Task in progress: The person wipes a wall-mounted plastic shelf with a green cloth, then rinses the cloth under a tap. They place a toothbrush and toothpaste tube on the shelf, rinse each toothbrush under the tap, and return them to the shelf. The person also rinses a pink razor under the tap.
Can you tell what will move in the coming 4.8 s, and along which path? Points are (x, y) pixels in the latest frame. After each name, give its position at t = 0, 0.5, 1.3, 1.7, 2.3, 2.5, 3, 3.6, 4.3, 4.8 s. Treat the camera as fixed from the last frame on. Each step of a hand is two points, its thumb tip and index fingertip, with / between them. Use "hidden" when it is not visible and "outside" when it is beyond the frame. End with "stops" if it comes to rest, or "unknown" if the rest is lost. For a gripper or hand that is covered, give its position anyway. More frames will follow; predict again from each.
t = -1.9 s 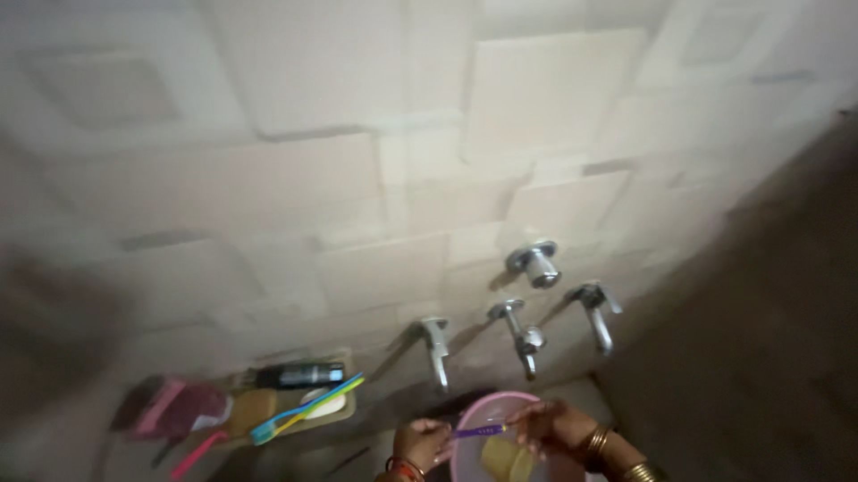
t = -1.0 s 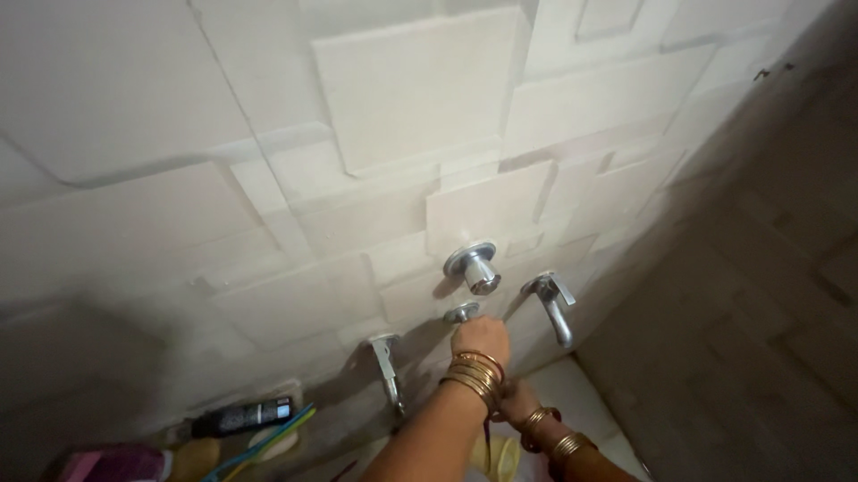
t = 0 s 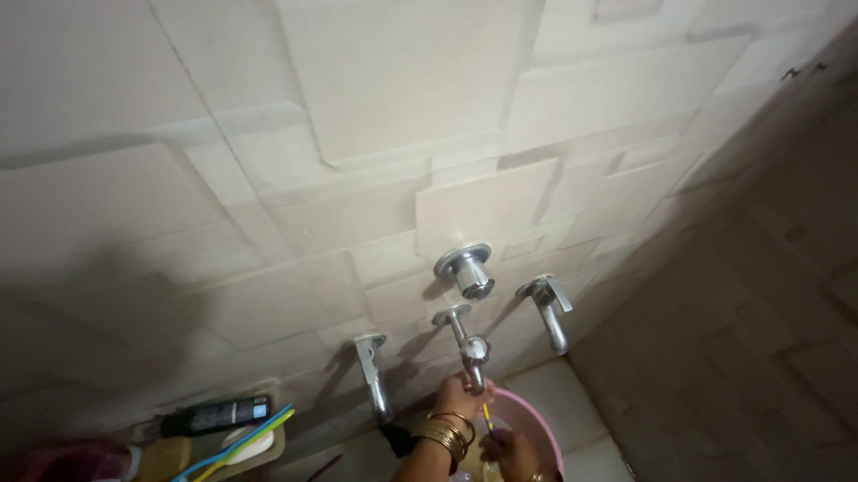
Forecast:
purple and yellow toothbrush: (489, 423) hidden hidden (477, 403) (426, 377) (400, 374) (278, 358) hidden hidden hidden
round chrome tap knob: (475, 348) (475, 348) (475, 348) (475, 348) (475, 326) (470, 332) (468, 346) (464, 366) stops
left hand: (494, 393)/(492, 386) (472, 387)/(472, 374) (494, 398)/(485, 388) (472, 387)/(467, 380) (407, 368)/(408, 353) (383, 370)/(384, 352) (222, 353)/(224, 326) unknown
right hand: (483, 433)/(478, 439) (466, 397)/(469, 398) (477, 408)/(481, 402) (481, 420)/(481, 416) (474, 326)/(474, 306) (458, 344)/(456, 309) (436, 334)/(460, 322) unknown

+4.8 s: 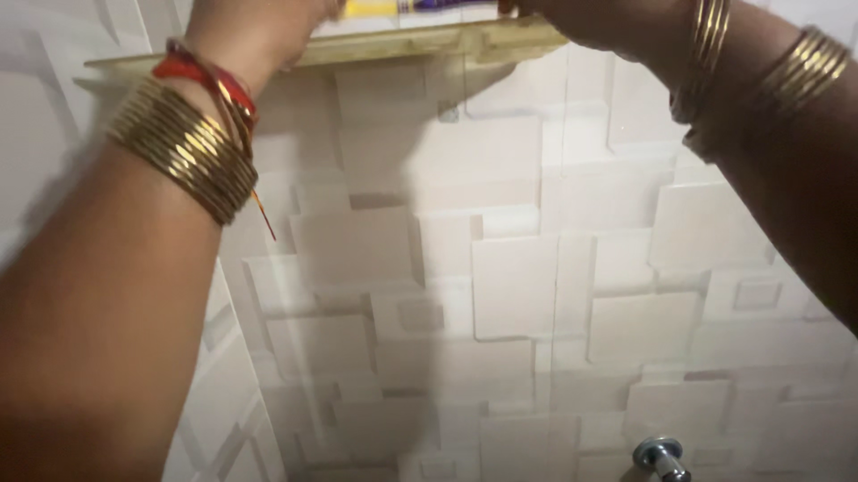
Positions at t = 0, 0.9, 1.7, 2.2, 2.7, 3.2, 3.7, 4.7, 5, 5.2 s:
purple and yellow toothbrush: (413, 5) (429, 15) (335, 25) (338, 35) (353, 84) hidden hidden hidden hidden hidden
left hand: outside/(312, 14) (325, 9)/(317, 21) (229, 32)/(228, 18) (214, 22)/(223, 24) (268, 89)/(259, 81) (449, 438)/(447, 423) outside outside outside outside
right hand: (515, 4)/(516, 13) outside/(477, 1) (396, 10)/(400, 2) outside (482, 83)/(488, 66) (472, 443)/(462, 420) outside outside outside outside

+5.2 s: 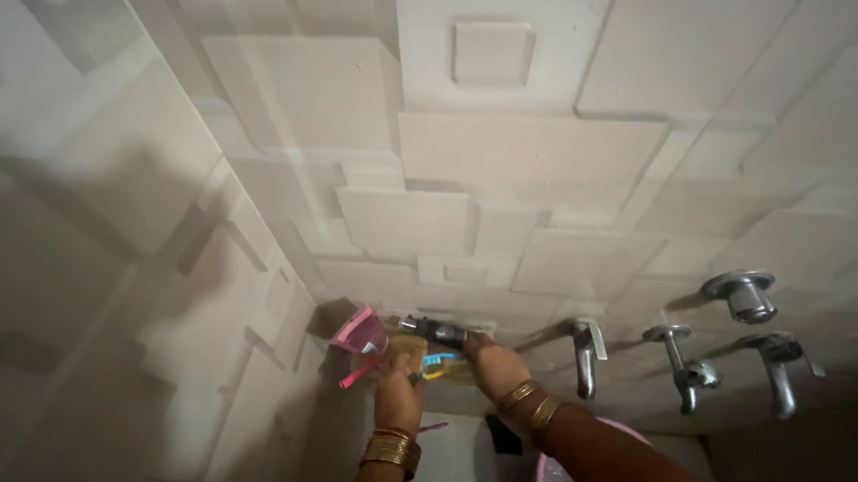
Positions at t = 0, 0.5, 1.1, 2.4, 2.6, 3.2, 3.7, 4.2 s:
blue toothbrush: (456, 357) (510, 341) (665, 436) (692, 475) (689, 451) (679, 438) (682, 441) (664, 446)
green and yellow toothbrush: (442, 372) (468, 365) (490, 374) stops
round chrome tap knob: (702, 375) (702, 375) (729, 362) (700, 381) stops
left hand: (422, 380)/(407, 354) (434, 349)/(424, 349) (734, 374)/(749, 345) (646, 413)/(642, 414) (647, 413)/(649, 407) (658, 424)/(659, 416) (645, 413)/(652, 408) (646, 418)/(635, 414)
right hand: (476, 358)/(471, 353) (505, 353)/(508, 342) (640, 439)/(646, 451) (656, 421)/(649, 412) (659, 418)/(654, 414) (637, 438)/(633, 442) (688, 454)/(684, 441) (702, 384)/(681, 364)

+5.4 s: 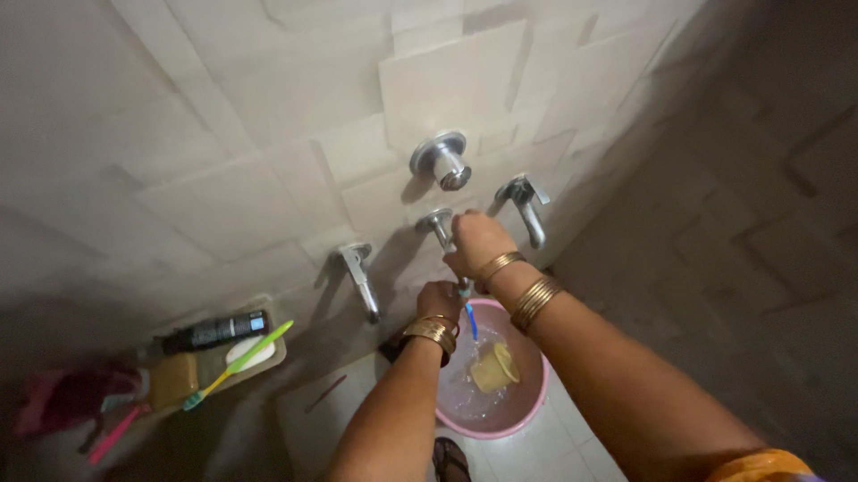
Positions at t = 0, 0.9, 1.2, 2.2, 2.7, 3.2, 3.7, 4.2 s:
blue toothbrush: (471, 313) (449, 314) (437, 296) hidden hidden hidden hidden hidden
round chrome tap knob: (460, 249) (458, 246) (463, 246) (472, 262) stops
left hand: (467, 295)/(459, 292) (439, 297)/(439, 301) (425, 278)/(422, 280) unknown
right hand: (452, 258)/(459, 242) (427, 233)/(460, 229) (447, 238)/(452, 227) unknown

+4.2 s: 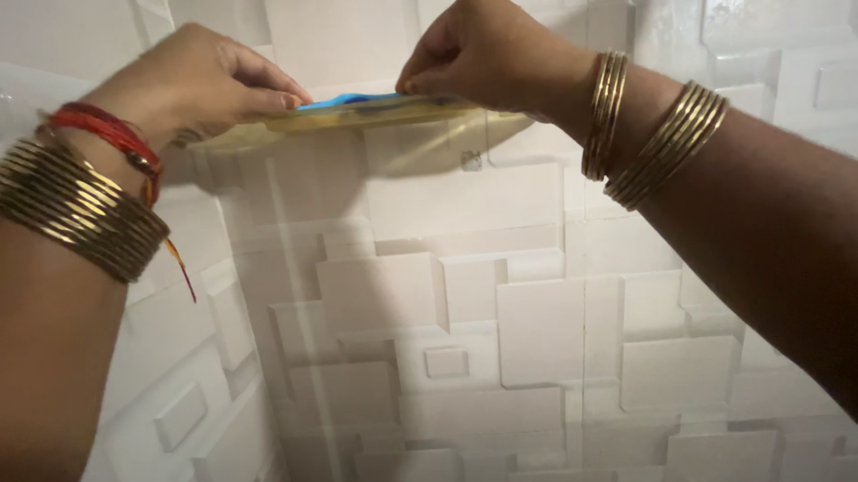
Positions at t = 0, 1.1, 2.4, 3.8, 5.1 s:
blue toothbrush: (349, 99) (365, 173) hidden hidden hidden
left hand: (291, 106)/(294, 102) (318, 238)/(316, 220) outside outside outside
right hand: (414, 92)/(410, 85) (457, 251)/(442, 222) outside outside outside

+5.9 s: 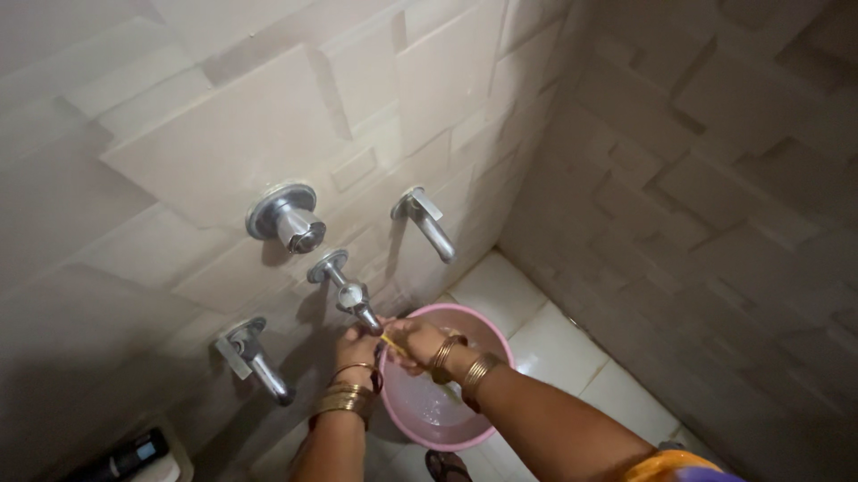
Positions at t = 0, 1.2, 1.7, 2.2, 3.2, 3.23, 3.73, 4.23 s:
green and yellow toothbrush: (409, 357) (404, 353) (391, 347) (390, 354) (387, 342) (387, 344) (365, 351) (335, 343)
left hand: (379, 330)/(381, 319) (397, 341)/(398, 328) (363, 327)/(361, 316) (392, 324)/(387, 325) (379, 318)/(376, 321) (379, 318)/(376, 323) (363, 331)/(359, 321) (323, 321)/(321, 312)
right hand: (390, 328)/(378, 335) (400, 366)/(398, 367) (399, 368)/(398, 365) (376, 309)/(370, 263) (338, 297)/(353, 265) (337, 297)/(352, 264) (343, 317)/(357, 277) (340, 284)/(363, 270)

